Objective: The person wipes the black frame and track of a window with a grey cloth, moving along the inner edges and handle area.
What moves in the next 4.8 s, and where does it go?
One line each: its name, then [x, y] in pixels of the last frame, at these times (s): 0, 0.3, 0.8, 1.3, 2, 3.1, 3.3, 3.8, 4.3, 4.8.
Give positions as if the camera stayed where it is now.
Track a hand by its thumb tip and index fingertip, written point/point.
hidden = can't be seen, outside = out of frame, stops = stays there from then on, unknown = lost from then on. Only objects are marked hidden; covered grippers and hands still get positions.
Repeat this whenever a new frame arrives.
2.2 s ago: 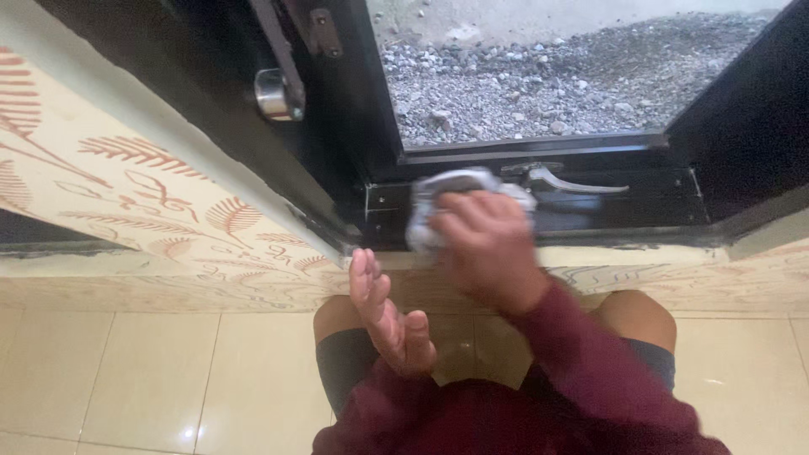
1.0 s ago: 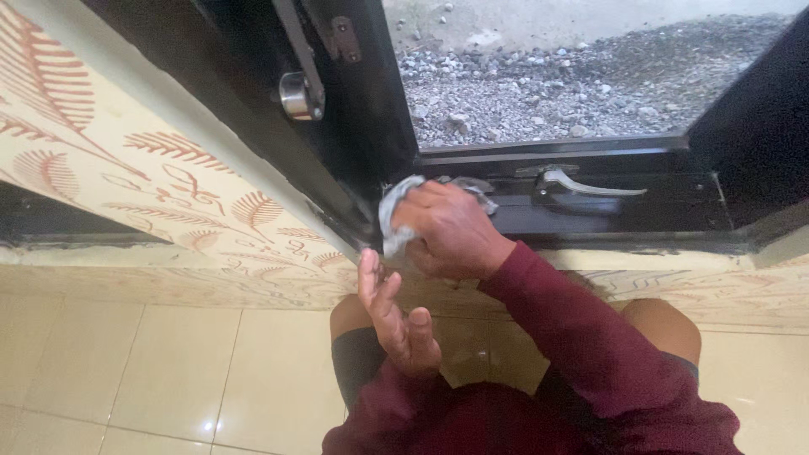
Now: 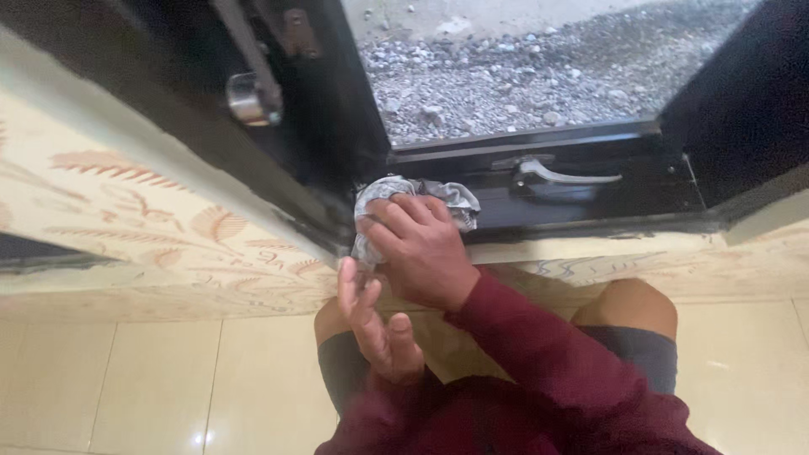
grey cloth: [402, 202] [535, 203] [611, 209] [658, 215] [571, 183] [698, 197] [709, 248] [560, 140] [467, 154] [516, 134]
left hand: [396, 319]/[374, 281] [428, 286]/[422, 258] [461, 258]/[461, 238] [456, 258]/[459, 240] [451, 256]/[456, 241] stops
right hand: [375, 254]/[368, 225] [502, 245]/[505, 217] [580, 243]/[577, 212] [667, 233]/[660, 213] [581, 204]/[570, 188] [731, 214]/[750, 196] [750, 268]/[767, 251] [557, 167]/[553, 149] [459, 175]/[455, 172] [516, 155]/[514, 145]

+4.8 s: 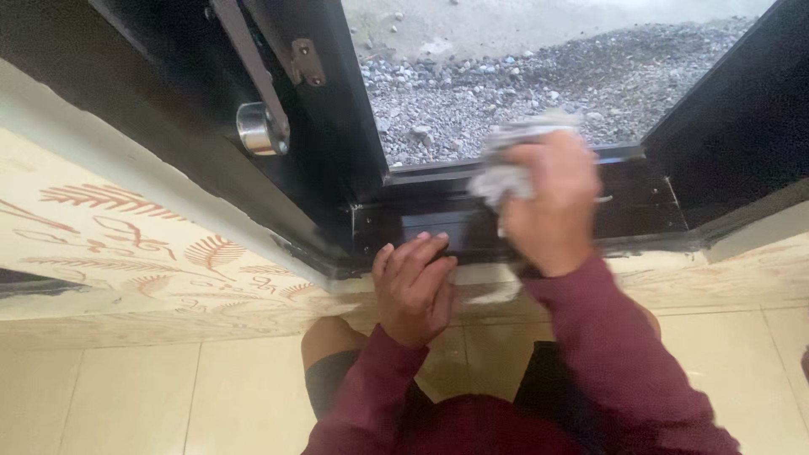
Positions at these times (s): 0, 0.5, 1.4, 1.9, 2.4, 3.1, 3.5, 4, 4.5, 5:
grey cloth: [512, 154] [421, 194] [429, 207] [324, 189] [306, 189] [319, 241] [281, 207] [319, 215] [328, 130] [288, 155]
left hand: [445, 272]/[451, 262] [444, 274]/[444, 267] [439, 269]/[445, 260] [449, 262]/[454, 252] [450, 249]/[448, 221] [457, 251]/[455, 228] [459, 252]/[457, 228] [463, 257]/[459, 234] [469, 273]/[459, 247] [465, 275]/[458, 263]
right hand: [511, 174]/[509, 165] [425, 213]/[418, 210] [443, 227]/[426, 207] [366, 203]/[352, 161] [343, 237]/[328, 190] [325, 245]/[311, 247] [286, 213]/[279, 210] [321, 236]/[309, 223] [357, 179]/[323, 135] [281, 163]/[256, 126]

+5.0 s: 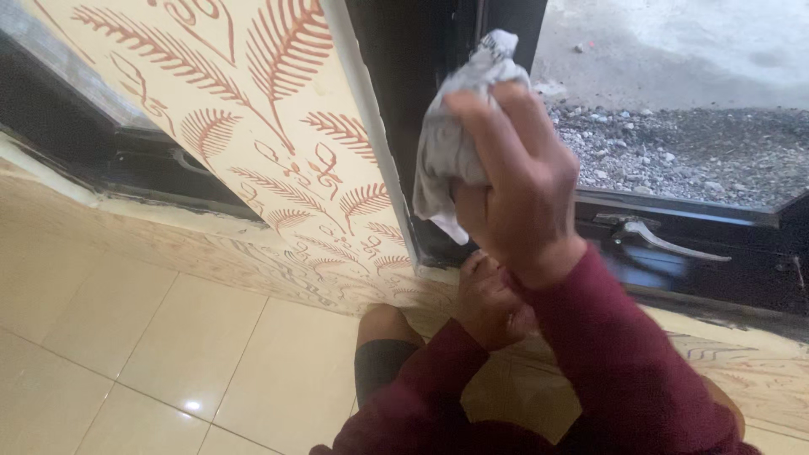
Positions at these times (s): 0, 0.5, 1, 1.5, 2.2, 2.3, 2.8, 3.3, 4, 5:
grey cloth: [458, 133] [458, 148] [453, 143] [460, 144] [457, 147] [461, 147] [461, 145] [473, 149] [454, 142] [464, 149]
left hand: [538, 300]/[534, 286] [524, 291]/[534, 281] stops
right hand: [445, 138]/[448, 101] [440, 141]/[448, 140] [444, 103]/[457, 102] [466, 95]/[453, 107] [467, 109]/[452, 109] [475, 104]/[454, 110] [458, 116]/[454, 114] [460, 145]/[465, 145] [440, 129]/[454, 106] [471, 124]/[456, 105]

